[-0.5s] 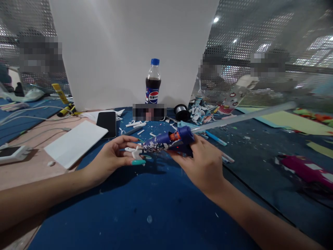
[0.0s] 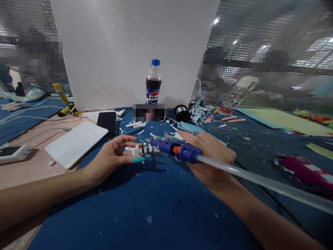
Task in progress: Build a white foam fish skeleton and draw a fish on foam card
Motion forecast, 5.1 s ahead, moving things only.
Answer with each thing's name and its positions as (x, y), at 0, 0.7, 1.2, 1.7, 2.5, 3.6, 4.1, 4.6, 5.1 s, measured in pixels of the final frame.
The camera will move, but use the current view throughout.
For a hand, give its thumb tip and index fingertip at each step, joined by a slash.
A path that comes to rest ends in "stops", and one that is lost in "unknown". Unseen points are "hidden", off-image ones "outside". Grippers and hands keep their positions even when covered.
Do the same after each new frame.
blue hot glue gun: (176, 149) (188, 136) (173, 143) (171, 144) (196, 125) (217, 138) (218, 140) stops
white foam fish tail: (136, 152) (137, 152) (138, 155) (139, 157) (139, 158) (139, 158) (140, 157) (143, 170) (144, 168)
left hand: (138, 159)/(136, 141) (139, 159)/(137, 141) (139, 161)/(139, 142) (139, 164)/(140, 142) (140, 166)/(140, 143) (142, 165)/(141, 144) (142, 164)/(141, 144) (140, 171)/(144, 143) (141, 169)/(143, 141)
right hand: (184, 141)/(179, 136) (179, 138)/(184, 142) (174, 144)/(173, 138) (169, 146)/(170, 140) (178, 133)/(184, 141) (203, 136)/(210, 142) (193, 126)/(205, 126) (150, 151)/(159, 165) (146, 152)/(156, 165)

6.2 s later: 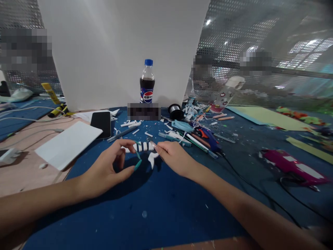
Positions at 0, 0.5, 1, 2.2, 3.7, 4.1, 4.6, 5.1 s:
segmented white foam fish body: (139, 147) (139, 147) (139, 147) (135, 148) (133, 151) (132, 151) (130, 154) (129, 156)
left hand: (134, 165)/(135, 147) (132, 194)/(145, 176) (132, 185)/(142, 172) (127, 152)/(125, 142) (128, 155)/(128, 144) (128, 155)/(127, 145) (125, 156)/(127, 145) (135, 166)/(135, 143)
right hand: (154, 146)/(164, 157) (153, 152)/(158, 158) (166, 142)/(167, 141) (160, 146)/(164, 141) (154, 143)/(156, 153) (153, 151)/(162, 158) (154, 153)/(166, 160) (153, 157)/(158, 163)

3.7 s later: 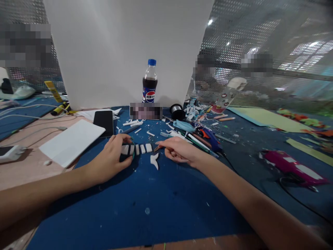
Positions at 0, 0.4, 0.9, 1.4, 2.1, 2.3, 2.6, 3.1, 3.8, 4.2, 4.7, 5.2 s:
segmented white foam fish body: (136, 149) (136, 150) (133, 153) (132, 154) (134, 156) (134, 156) stops
left hand: (131, 154)/(131, 143) (131, 154)/(130, 144) (128, 155)/(130, 144) (138, 164)/(138, 142) (139, 167)/(140, 148) (139, 166)/(141, 150) (139, 167)/(147, 155) (139, 167)/(150, 158) stops
right hand: (157, 142)/(158, 152) (156, 150)/(164, 157) (157, 152)/(168, 159) (156, 156)/(161, 162) (159, 160)/(166, 167) (158, 160)/(166, 168) (159, 162)/(167, 169) (160, 162)/(167, 167) (162, 160)/(169, 168) (168, 157)/(175, 161) (174, 149)/(173, 138) (152, 176)/(158, 150)

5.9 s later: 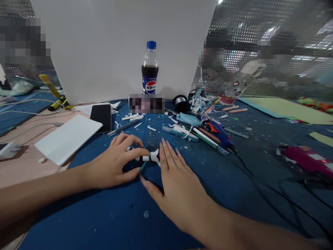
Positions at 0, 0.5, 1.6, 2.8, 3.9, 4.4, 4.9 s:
left hand: (138, 165)/(149, 156) (137, 165)/(143, 147) (136, 164)/(142, 147) (114, 145)/(120, 129) (125, 156)/(134, 140) (129, 170)/(144, 162) (128, 171)/(144, 162)
right hand: (145, 178)/(160, 147) (159, 171)/(155, 133) (159, 163)/(154, 138) (160, 166)/(156, 138) (163, 156)/(158, 137) (168, 149)/(160, 139) (163, 152)/(159, 140)

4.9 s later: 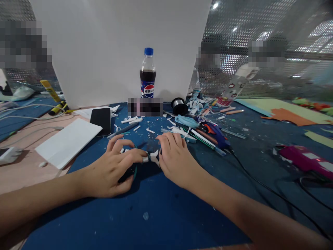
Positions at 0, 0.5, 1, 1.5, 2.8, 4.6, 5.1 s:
white foam fish tail: (155, 157) (154, 157) (154, 158) (158, 152) (159, 151) (157, 147) (157, 147)
segmented white foam fish body: (133, 156) (132, 158) (132, 156) (136, 149) (137, 146) stops
left hand: (128, 173)/(143, 164) (133, 172)/(140, 156) (140, 163)/(138, 141) (144, 152)/(143, 135) (131, 157)/(132, 158) (134, 176)/(119, 180) (109, 131)/(103, 112)
right hand: (162, 154)/(158, 142) (161, 152)/(157, 142) (160, 167)/(153, 145) (162, 159)/(158, 141) (166, 145)/(164, 134) unknown

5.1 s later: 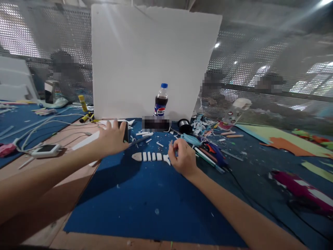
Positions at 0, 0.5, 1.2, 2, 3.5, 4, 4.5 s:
white foam fish tail: (166, 158) (166, 158) (166, 156) (167, 152) (168, 150) stops
segmented white foam fish body: (147, 156) (147, 156) (148, 154) (153, 150) stops
right hand: (173, 147)/(175, 153) (166, 156)/(168, 148) (166, 160)/(167, 142) (162, 157)/(168, 138) (166, 151)/(168, 142) (166, 151)/(167, 144) (171, 147)/(171, 146)

